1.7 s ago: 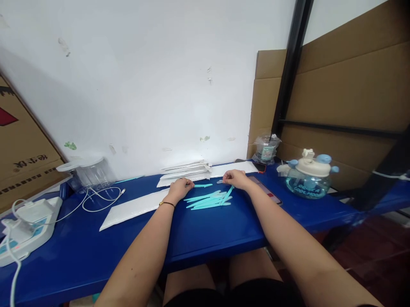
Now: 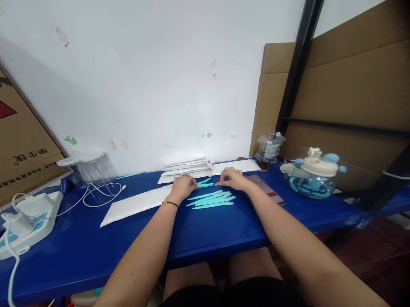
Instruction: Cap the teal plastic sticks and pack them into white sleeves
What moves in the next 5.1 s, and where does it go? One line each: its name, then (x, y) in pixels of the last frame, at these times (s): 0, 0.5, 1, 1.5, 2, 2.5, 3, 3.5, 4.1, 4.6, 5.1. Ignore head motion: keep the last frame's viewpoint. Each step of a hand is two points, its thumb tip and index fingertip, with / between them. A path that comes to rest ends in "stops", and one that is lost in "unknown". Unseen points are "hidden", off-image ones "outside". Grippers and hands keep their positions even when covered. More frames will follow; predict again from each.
teal plastic stick: hidden (210, 193) (208, 185) hidden hidden hidden hidden hidden hidden hidden hidden
teal plastic stick: hidden hidden hidden hidden hidden (218, 201) (217, 199) (203, 183) hidden hidden hidden
teal plastic stick: hidden hidden hidden hidden hidden (220, 204) (220, 204) (220, 204) (216, 197) hidden hidden
teal plastic stick: hidden hidden hidden hidden (214, 207) (214, 207) (214, 207) (214, 207) (214, 207) (217, 205) (205, 181)
left hand: (197, 186)/(196, 187) (203, 194)/(201, 195) (201, 186)/(198, 187) (204, 195)/(200, 192) (200, 187)/(195, 185) (199, 188)/(197, 191) (210, 200)/(206, 199) (199, 189)/(195, 188) (202, 197)/(200, 199) (210, 206)/(207, 204) (201, 185)/(200, 186)
right hand: (219, 184)/(222, 184) (219, 192)/(220, 191) (216, 181)/(219, 183) (219, 189)/(222, 189) (223, 183)/(227, 183) (223, 188)/(226, 187) (230, 201)/(231, 199) (228, 185)/(229, 183) (231, 197)/(231, 195) (228, 196)/(227, 194) (228, 176)/(227, 174)

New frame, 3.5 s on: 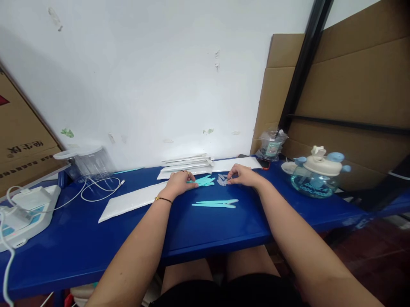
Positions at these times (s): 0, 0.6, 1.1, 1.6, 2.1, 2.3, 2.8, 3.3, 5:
teal plastic stick: (220, 202) (216, 194) hidden hidden hidden hidden hidden hidden hidden
teal plastic stick: (214, 205) (214, 205) (216, 202) (205, 178) hidden hidden hidden hidden hidden
teal plastic stick: hidden hidden hidden hidden (204, 174) (205, 172) (208, 174) (208, 174) (210, 203)
small clear plastic cap: hidden hidden hidden hidden (226, 170) (224, 168) (221, 171) (221, 171) (221, 201)
left hand: (199, 186)/(195, 185) (202, 194)/(200, 196) (210, 203)/(207, 201) (201, 182)/(200, 183) (202, 178)/(201, 181) (201, 174)/(202, 180) (202, 175)/(203, 184) (202, 176)/(202, 185) (207, 205)/(207, 203)
right hand: (228, 182)/(229, 180) (231, 195)/(231, 192) (229, 194)/(228, 192) (229, 173)/(227, 171) (230, 166)/(229, 168) (228, 169)/(228, 167) (225, 171)/(224, 168) (225, 172)/(224, 169) unknown

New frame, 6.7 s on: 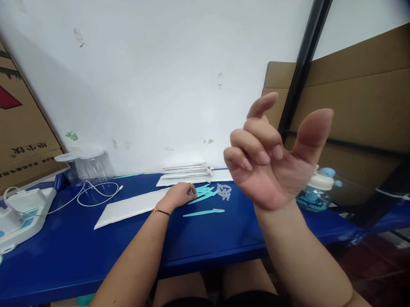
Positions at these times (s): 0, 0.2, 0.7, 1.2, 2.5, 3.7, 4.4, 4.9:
teal plastic stick: hidden hidden hidden (207, 198) (207, 190) (208, 208) stops
teal plastic stick: hidden hidden hidden hidden hidden (205, 197) (205, 190) (206, 188)
left hand: (196, 197)/(195, 196) (196, 196)/(194, 196) (195, 201)/(193, 198) (197, 200)/(196, 202) (197, 188)/(197, 189) (198, 198)/(199, 197) (196, 189)/(196, 192) (196, 188)/(195, 192)
right hand: (326, 101)/(274, 103) (336, 105)/(267, 104) (231, 173)/(233, 173) (230, 199)/(228, 196) (228, 191)/(225, 183) (227, 197)/(225, 196) (226, 189)/(227, 189) (225, 187)/(227, 184)

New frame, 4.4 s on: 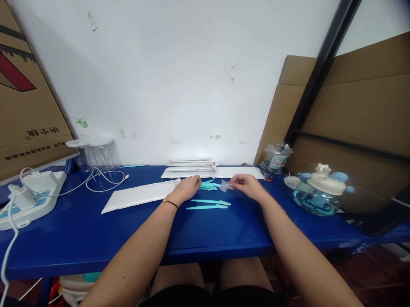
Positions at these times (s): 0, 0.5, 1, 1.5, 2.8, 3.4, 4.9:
teal plastic stick: (210, 184) (212, 182) (209, 197) stops
teal plastic stick: hidden hidden hidden (207, 185) (206, 175) (210, 178) hidden
left hand: (200, 183)/(200, 186) (201, 182)/(199, 186) (205, 193)/(203, 194) (199, 189)/(199, 186) (200, 178)/(198, 180) (202, 181)/(200, 182) (200, 185)/(198, 187)
right hand: (231, 186)/(231, 186) (231, 183)/(232, 181) (228, 194)/(228, 192) (222, 189)/(221, 190) (233, 168)/(233, 169) (224, 174)/(225, 176) (225, 184)/(226, 184)

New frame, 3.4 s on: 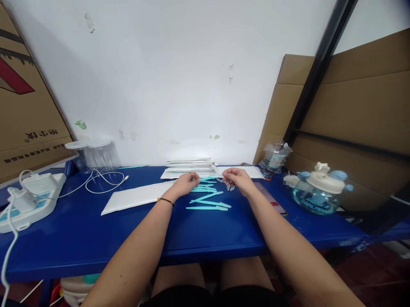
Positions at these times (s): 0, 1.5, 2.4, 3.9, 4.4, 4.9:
right hand: (223, 174)/(224, 176) (225, 184)/(225, 184) (224, 180)/(223, 180) (224, 179)/(224, 179) (226, 173)/(227, 174) (223, 173)/(223, 176)

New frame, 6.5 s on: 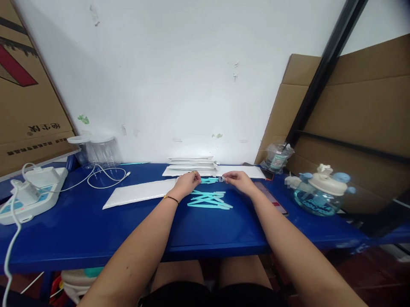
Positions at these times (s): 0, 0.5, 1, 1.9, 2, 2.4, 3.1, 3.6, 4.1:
left hand: (200, 181)/(199, 181) (202, 181)/(200, 182) (205, 182)/(203, 183) (197, 180)/(196, 185) (198, 178)/(198, 182) (200, 175)/(201, 179) (204, 178)/(203, 182) (209, 171)/(211, 165) (205, 168)/(207, 171)
right hand: (225, 180)/(223, 178) (223, 178)/(221, 176) (220, 181)/(218, 179) (229, 184)/(226, 182) (229, 184)/(226, 182) (231, 168)/(231, 169) (222, 174)/(221, 172) (216, 182)/(199, 170) (214, 184)/(198, 173)

